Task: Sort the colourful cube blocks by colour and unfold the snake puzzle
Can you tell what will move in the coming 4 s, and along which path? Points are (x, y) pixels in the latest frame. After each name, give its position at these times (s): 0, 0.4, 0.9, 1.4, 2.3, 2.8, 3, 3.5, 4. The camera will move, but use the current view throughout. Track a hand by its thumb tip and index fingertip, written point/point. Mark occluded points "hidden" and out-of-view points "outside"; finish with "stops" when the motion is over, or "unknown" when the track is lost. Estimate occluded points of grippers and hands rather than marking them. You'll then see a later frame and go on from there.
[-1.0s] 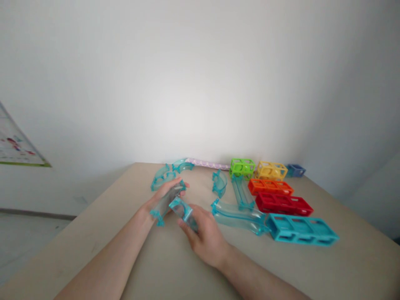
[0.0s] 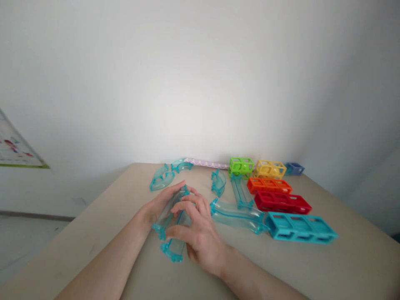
clear teal straight tube half: (170, 212) (176, 210) (179, 207) (183, 207) (185, 210) (185, 203) (187, 203) (193, 192) (187, 188)
clear teal straight tube half: (179, 233) (186, 217) (189, 209) (190, 208) (192, 209) (190, 201) (191, 202) (195, 193) (189, 189)
left hand: (186, 182)/(194, 191) (187, 181)/(191, 185) (183, 175)/(190, 180) (183, 174)/(191, 180) (189, 181)/(188, 183) (185, 182)/(186, 181) (187, 188)/(190, 181) (187, 187)/(189, 180) (190, 189)/(186, 181)
right hand: (182, 230)/(166, 236) (188, 215)/(178, 206) (185, 209)/(188, 193) (189, 206)/(192, 191) (191, 203)/(191, 195) (186, 216)/(185, 199) (187, 213)/(187, 198) (184, 224)/(174, 213) (182, 231)/(174, 221)

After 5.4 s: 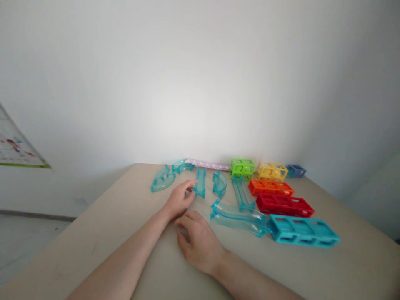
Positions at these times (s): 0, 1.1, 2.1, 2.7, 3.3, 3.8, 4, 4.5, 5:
clear teal curved tube half: (163, 177) (169, 184) (170, 194) (166, 193) (168, 184) (166, 187) (165, 188) stops
clear teal curved tube half: (161, 182) (165, 188) (166, 217) (181, 224) (178, 239) (177, 240) (176, 247) (171, 252) (171, 251)
left hand: (193, 192)/(197, 182) (177, 193)/(165, 185) (178, 200)/(167, 190) (177, 182)/(171, 189) (162, 175)/(164, 176) (160, 170)/(165, 175) (159, 169)/(163, 177) (161, 169)/(164, 182) (165, 170)/(166, 184)
right hand: (181, 234)/(174, 228) (182, 234)/(173, 227) (182, 236)/(173, 226) (174, 249)/(179, 238) (186, 249)/(175, 225) (181, 246)/(177, 220) (181, 237)/(175, 217) (180, 263)/(169, 236) (184, 273)/(162, 241)

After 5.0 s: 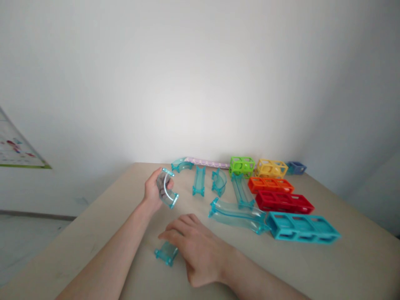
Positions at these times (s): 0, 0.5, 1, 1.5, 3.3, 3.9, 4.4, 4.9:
clear teal curved tube half: (165, 189) (167, 190) (168, 190) (170, 189) (178, 214) (171, 201) stops
clear teal curved tube half: (169, 249) (169, 251) (171, 241) (178, 213) (188, 213) (180, 201) stops
left hand: (164, 169)/(165, 182) (166, 169)/(167, 183) (168, 169)/(169, 184) (173, 171)/(174, 186) (185, 182)/(184, 189) (176, 174)/(176, 183) (178, 175)/(171, 184) (176, 174)/(172, 183)
right hand: (183, 271)/(160, 239) (178, 263)/(162, 239) (169, 260)/(171, 243) (179, 221)/(181, 219) (195, 199)/(187, 214) (175, 227)/(182, 202) (173, 224)/(179, 202) (174, 225)/(178, 198)

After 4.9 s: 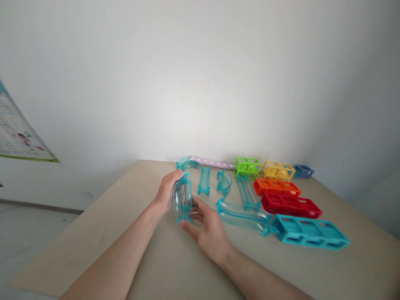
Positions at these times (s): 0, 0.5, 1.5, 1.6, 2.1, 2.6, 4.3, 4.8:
clear teal curved tube half: (179, 198) (180, 199) (184, 206) (184, 206) (182, 204) (197, 201) stops
clear teal curved tube half: (188, 197) (188, 198) (184, 210) (184, 210) (180, 208) (195, 205) stops
clear teal elbow tube half: (187, 162) (187, 162) (187, 162) (187, 162) (187, 162) (187, 162) (167, 161) (156, 200)
clear teal elbow tube half: (188, 164) (188, 164) (188, 164) (188, 164) (188, 164) (188, 164) (167, 165) (157, 207)
left hand: (184, 172)/(179, 181) (182, 172)/(182, 183) (186, 182)/(186, 186) (186, 185)/(186, 188) (183, 186)/(184, 186) (190, 186)/(190, 191) (154, 168)/(159, 164) (169, 178)/(164, 186)
right hand: (181, 223)/(185, 197) (182, 223)/(181, 200) (192, 223)/(190, 201) (193, 224)/(190, 201) (184, 236)/(171, 226) (191, 227)/(190, 200) (183, 237)/(178, 211) (187, 213)/(175, 223)

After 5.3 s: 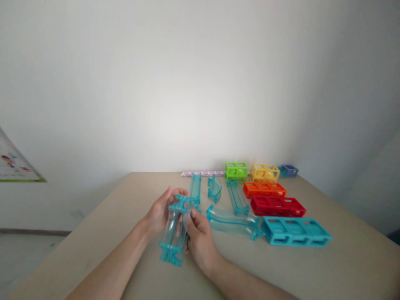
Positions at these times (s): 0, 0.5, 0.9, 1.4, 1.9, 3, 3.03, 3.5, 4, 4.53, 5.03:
clear teal elbow tube half: (173, 230) (166, 225) (162, 213) (160, 221) (162, 228) (179, 228) (179, 228) (176, 228) (169, 183) (175, 185) (175, 188)
clear teal elbow tube half: (181, 232) (190, 228) (184, 226) (176, 231) (170, 233) (190, 228) (190, 228) (188, 228) (169, 188) (177, 188) (176, 190)
left hand: (174, 189)/(186, 197) (177, 195)/(174, 204) (175, 191)/(178, 191) (182, 202)/(188, 195) (182, 198)/(185, 201) (184, 198)/(188, 195) (184, 199)/(188, 196) (179, 196)/(178, 193) (163, 187)/(158, 183) (167, 192)/(171, 184) (167, 197)/(174, 186)
right hand: (184, 212)/(181, 224) (190, 206)/(190, 219) (187, 214)/(184, 213) (185, 234)/(164, 247) (177, 229)/(171, 222) (189, 209)/(182, 219) (189, 209)/(183, 220) (187, 208)/(182, 224) (185, 209)/(172, 228) (175, 217)/(168, 233) (170, 222)/(167, 236)

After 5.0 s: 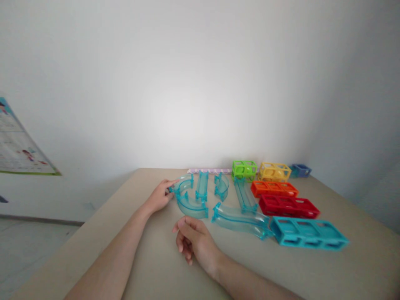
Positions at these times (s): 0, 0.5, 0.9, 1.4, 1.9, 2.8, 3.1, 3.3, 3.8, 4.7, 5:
purple and white snake puzzle: (219, 171) (219, 171) (219, 171) (219, 171) (214, 169) (205, 134) (169, 113) (146, 114) (147, 111) (194, 237) (193, 230)
left hand: (174, 193)/(181, 183) (178, 189)/(180, 178) (175, 175)/(175, 172) (189, 173)/(189, 170) (186, 171)/(188, 166) (173, 161)/(173, 163) (165, 170)/(167, 171) (157, 176)/(162, 178) (155, 177)/(158, 178) (171, 182)/(169, 189) (168, 176)/(178, 180)
right hand: (178, 218)/(175, 230) (176, 222)/(174, 232) (174, 225)/(173, 234) (168, 225)/(171, 237) (168, 225)/(170, 238) (169, 226)/(171, 237) (175, 222)/(172, 232) (181, 216)/(171, 228) (193, 204)/(167, 222) (183, 218)/(174, 224) (188, 219)/(179, 209)

